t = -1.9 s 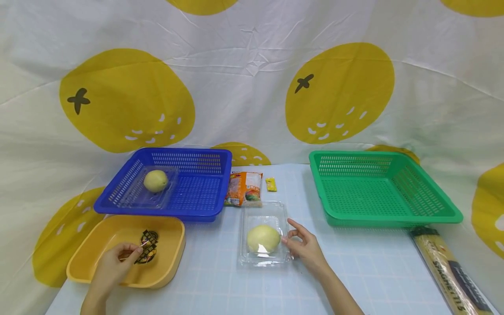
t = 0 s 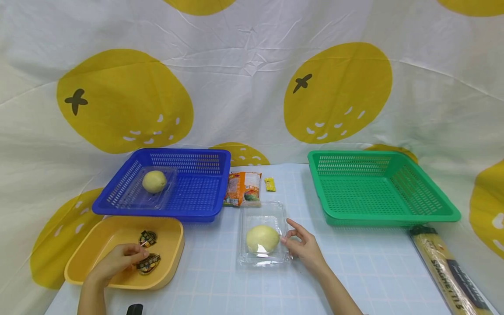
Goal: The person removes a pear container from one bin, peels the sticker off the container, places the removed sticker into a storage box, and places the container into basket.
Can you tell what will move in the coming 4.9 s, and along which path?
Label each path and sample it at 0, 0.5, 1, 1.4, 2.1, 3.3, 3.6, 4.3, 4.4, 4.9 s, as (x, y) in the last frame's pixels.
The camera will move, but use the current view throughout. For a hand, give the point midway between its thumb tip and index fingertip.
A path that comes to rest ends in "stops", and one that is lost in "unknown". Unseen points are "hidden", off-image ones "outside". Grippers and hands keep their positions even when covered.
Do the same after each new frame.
dark patterned sticker: (148, 262) (153, 256) (150, 262) (153, 259) (157, 255) stops
left hand: (143, 259) (144, 256) (143, 259) (144, 256) (144, 258) (180, 224) (205, 223) (242, 236) stops

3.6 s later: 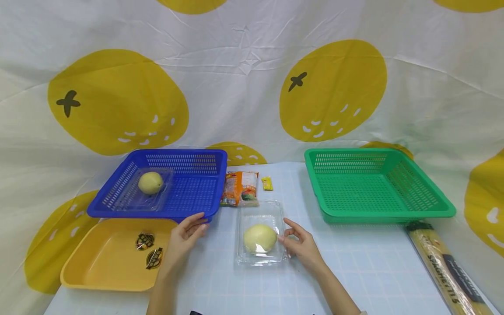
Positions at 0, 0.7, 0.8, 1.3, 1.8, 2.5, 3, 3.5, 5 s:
clear plastic container with a pear: (260, 234) (260, 234) (260, 234) (260, 234) (261, 233) (259, 215) (243, 202) (222, 187) (187, 176)
left hand: (202, 224) (240, 236) (240, 236) (240, 236) (241, 234) (236, 215) (218, 202) (197, 187) (159, 180)
right hand: (281, 232) (282, 230) (281, 230) (280, 232) (282, 231) (281, 211) (266, 198) (243, 186) (202, 176)

